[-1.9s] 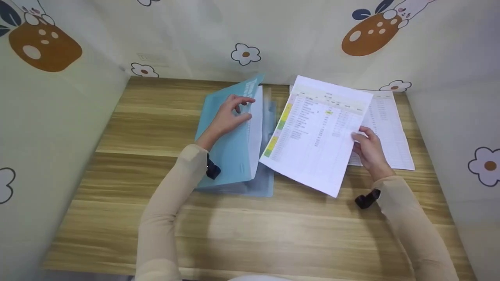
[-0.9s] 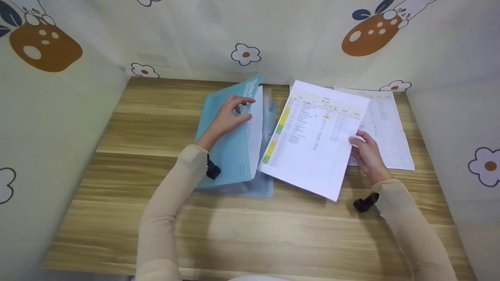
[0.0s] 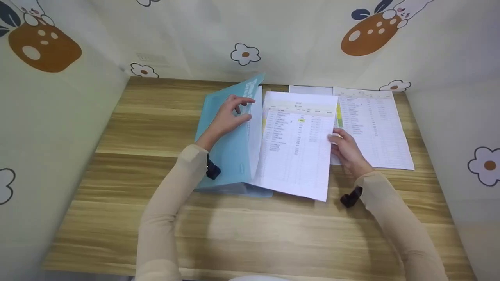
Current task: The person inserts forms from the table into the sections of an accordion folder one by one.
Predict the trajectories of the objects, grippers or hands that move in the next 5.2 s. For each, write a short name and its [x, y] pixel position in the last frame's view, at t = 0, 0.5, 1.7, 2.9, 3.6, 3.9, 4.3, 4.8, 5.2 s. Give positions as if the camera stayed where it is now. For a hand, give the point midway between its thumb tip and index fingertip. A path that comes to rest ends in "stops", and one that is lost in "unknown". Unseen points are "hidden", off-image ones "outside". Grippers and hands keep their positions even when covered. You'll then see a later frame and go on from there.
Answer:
printed form with yellow-green margin: [295, 144] [286, 142] [274, 139] [273, 141] [271, 139] [271, 138] [268, 137] [264, 137] [262, 137]
right hand: [325, 136] [315, 131] [290, 129] [287, 153] [285, 156] [282, 155] [274, 154] [267, 156] [262, 155]

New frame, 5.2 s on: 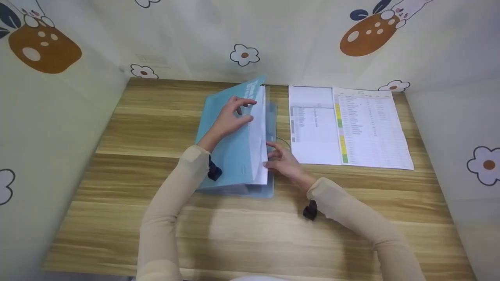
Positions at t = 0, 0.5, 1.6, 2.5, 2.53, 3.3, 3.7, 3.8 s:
right hand: [261, 156] [257, 156] [269, 152] [328, 128] [330, 128] [370, 130] [384, 131] [387, 132]

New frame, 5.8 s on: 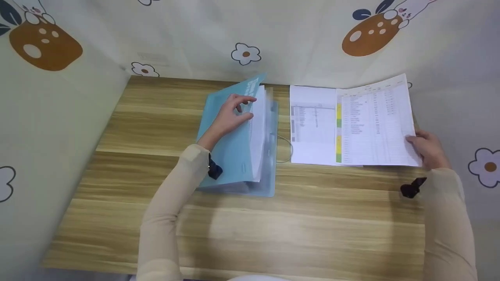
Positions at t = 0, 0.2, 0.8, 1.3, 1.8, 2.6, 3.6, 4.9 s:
printed form with yellow-green margin: hidden [373, 122] [367, 120] [348, 122] [333, 128] [320, 132] stops

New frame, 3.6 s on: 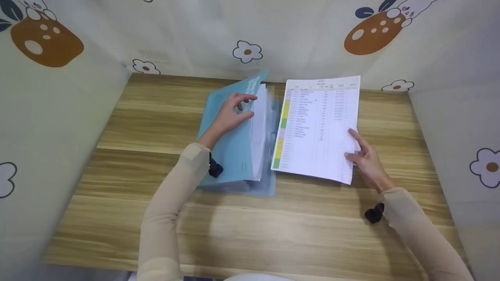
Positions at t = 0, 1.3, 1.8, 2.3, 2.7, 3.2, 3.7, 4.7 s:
printed form with yellow-green margin: [317, 130] [318, 131] [311, 135] [304, 140] [305, 140] [304, 142] [304, 146] [303, 146]
right hand: [344, 145] [343, 148] [334, 152] [328, 155] [330, 155] [331, 157] stops

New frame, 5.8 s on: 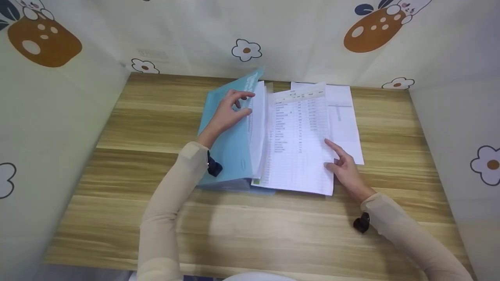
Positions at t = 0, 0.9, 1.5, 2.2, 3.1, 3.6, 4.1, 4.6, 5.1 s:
printed form with yellow-green margin: [296, 141] [291, 136] [290, 142] [282, 141] [276, 140] [274, 140] [272, 139] stops
right hand: [323, 154] [317, 149] [314, 154] [302, 153] [285, 151] [278, 151] [273, 151] [275, 165] [271, 166]

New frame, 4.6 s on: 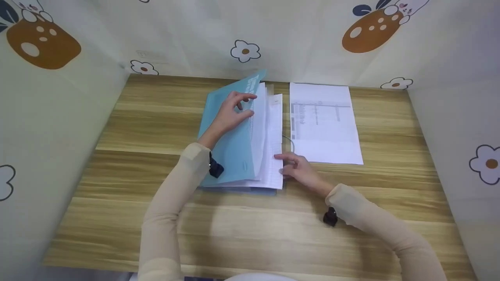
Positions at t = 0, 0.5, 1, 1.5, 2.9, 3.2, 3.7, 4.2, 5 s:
right hand: [275, 166] [270, 166] [270, 165] [267, 165] [259, 165] [260, 164] [286, 143] [333, 123] [351, 132]

